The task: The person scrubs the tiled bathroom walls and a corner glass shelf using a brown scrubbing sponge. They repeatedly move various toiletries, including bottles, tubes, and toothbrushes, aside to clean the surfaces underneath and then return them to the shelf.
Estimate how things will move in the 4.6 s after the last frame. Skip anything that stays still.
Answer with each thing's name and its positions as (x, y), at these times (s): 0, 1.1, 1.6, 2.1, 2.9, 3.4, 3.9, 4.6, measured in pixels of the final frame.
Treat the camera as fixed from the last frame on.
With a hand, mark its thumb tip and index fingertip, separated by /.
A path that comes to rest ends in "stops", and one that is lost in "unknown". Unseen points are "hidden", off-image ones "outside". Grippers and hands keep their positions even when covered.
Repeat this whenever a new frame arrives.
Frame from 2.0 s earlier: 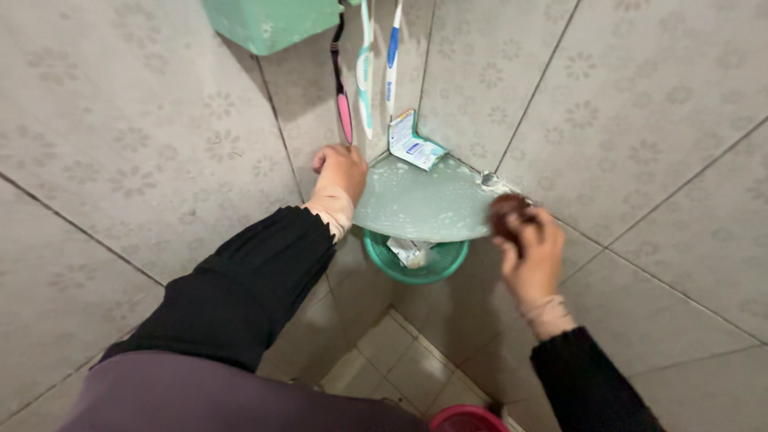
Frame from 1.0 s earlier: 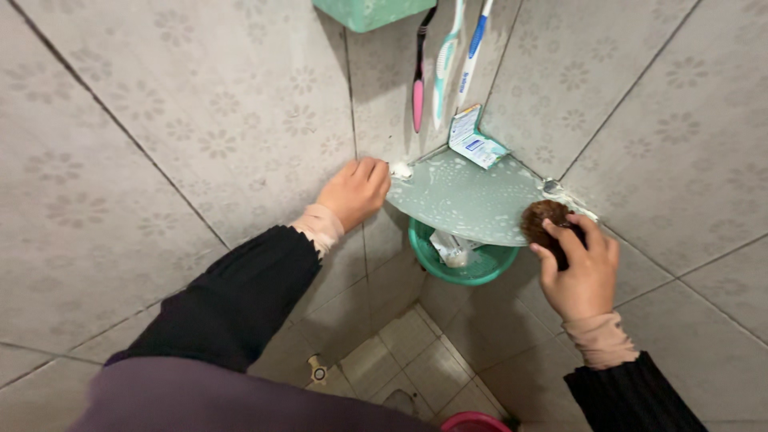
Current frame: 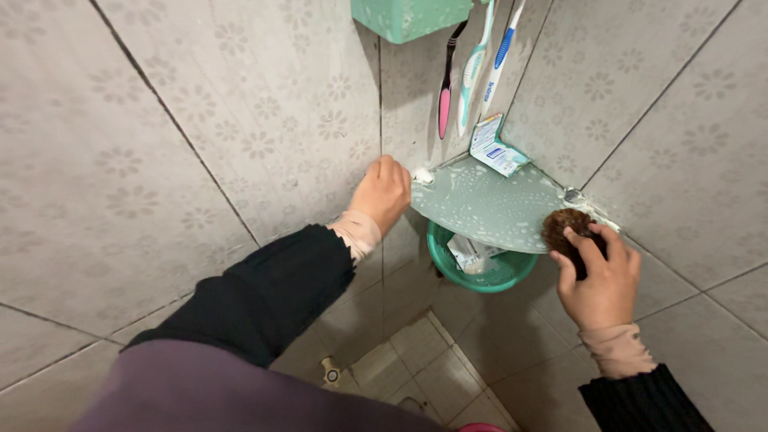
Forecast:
brown scrubbing sponge: (570, 236) (513, 218) (431, 195) (539, 192) (533, 201) (468, 181) (480, 163) (529, 101)
white and teal sachet strip: (496, 149) (496, 149) (496, 149) (496, 149) (491, 145) (457, 172) (456, 192) (454, 171)
left hand: (393, 188)/(389, 172) (491, 257)/(506, 233) (427, 236)/(436, 233) (477, 169)/(462, 136) (457, 156)/(459, 156) (442, 201)/(437, 193) (437, 192)/(433, 172) (439, 161)/(434, 156)
right hand: (557, 257)/(567, 234) (506, 248)/(505, 219) (432, 222)/(425, 197) (534, 207)/(537, 187) (523, 216)/(534, 195) (475, 195)/(478, 172) (482, 187)/(479, 163) (534, 135)/(520, 106)

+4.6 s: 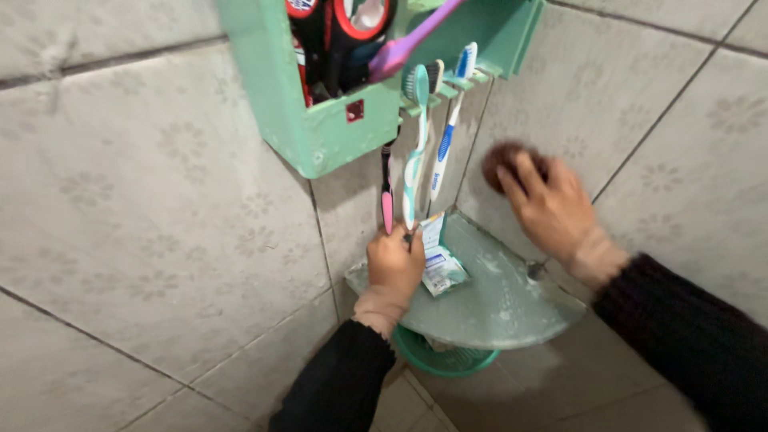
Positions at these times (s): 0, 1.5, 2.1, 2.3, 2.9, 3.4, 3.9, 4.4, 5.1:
brown scrubbing sponge: (510, 168) (467, 175) (456, 154) (469, 157) (569, 130) (508, 106) (506, 79) (492, 109) (521, 104)
white and teal sachet strip: (439, 258) (503, 363) stops
bunch of toothbrushes: (418, 146) (418, 146) (418, 129) (419, 137) (464, 201) (435, 267) (441, 252) (450, 266) (447, 278)
left hand: (419, 231)/(414, 224) (414, 231)/(367, 172) (442, 175)/(430, 123) (451, 173)/(459, 149) (469, 240)/(464, 248) (427, 293)/(424, 285) (403, 278)/(412, 257) (387, 282)/(408, 262) (385, 289)/(399, 275)
right hand: (520, 203)/(502, 174) (454, 206)/(471, 172) (451, 185)/(468, 153) (462, 186)/(478, 151) (570, 158)/(584, 116) (523, 143)/(531, 82) (498, 112)/(494, 70) (521, 138)/(510, 92) (538, 132)/(537, 79)

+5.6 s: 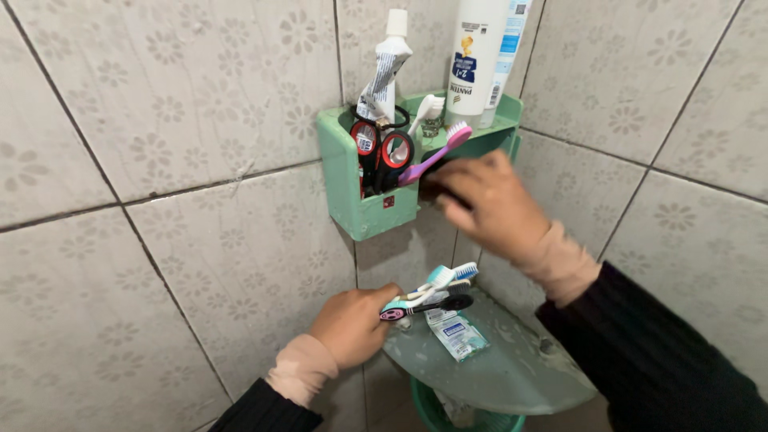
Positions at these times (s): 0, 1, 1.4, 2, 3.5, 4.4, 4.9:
brown scrubbing sponge: (439, 185) (470, 167) (487, 209) (463, 204) (485, 191) (474, 250) (399, 361)
bunch of toothbrushes: (424, 296) (409, 296) (406, 292) (397, 285) (409, 266) (391, 297) (378, 324)
left hand: (390, 317)/(399, 307) (374, 319)/(387, 307) (371, 317)/(384, 302) (367, 313)/(384, 289) (367, 298)/(398, 242) (356, 331)/(379, 278) (374, 346)/(374, 314)
right hand: (444, 209)/(435, 181) (473, 190)/(473, 157) (513, 201)/(491, 187) (480, 193)/(455, 187) (483, 210)/(474, 187) (490, 283)/(481, 250) (405, 393)/(390, 362)

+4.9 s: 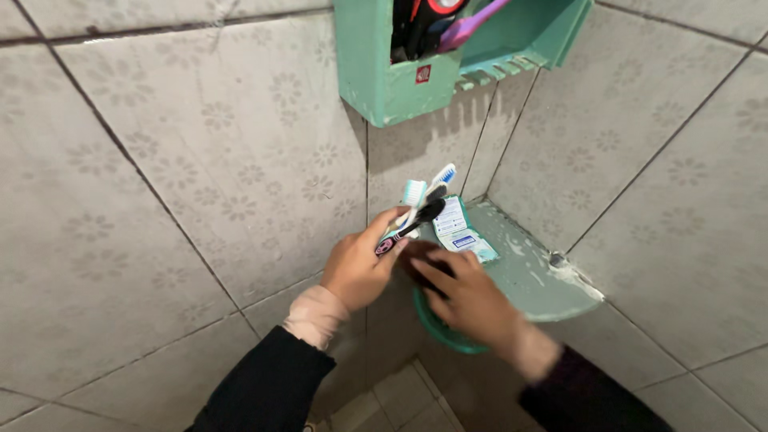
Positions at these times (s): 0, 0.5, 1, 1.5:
brown scrubbing sponge: (426, 265) (453, 289) (529, 252) (581, 295)
bunch of toothbrushes: (409, 220) (412, 236) (512, 225) (504, 226)
left hand: (403, 244)/(405, 207) (411, 258)/(407, 231) (512, 247)/(507, 222) (509, 249)/(505, 231)
right hand: (429, 298)/(416, 265) (469, 317)/(456, 299) (545, 284)/(540, 253) (577, 322)/(587, 297)

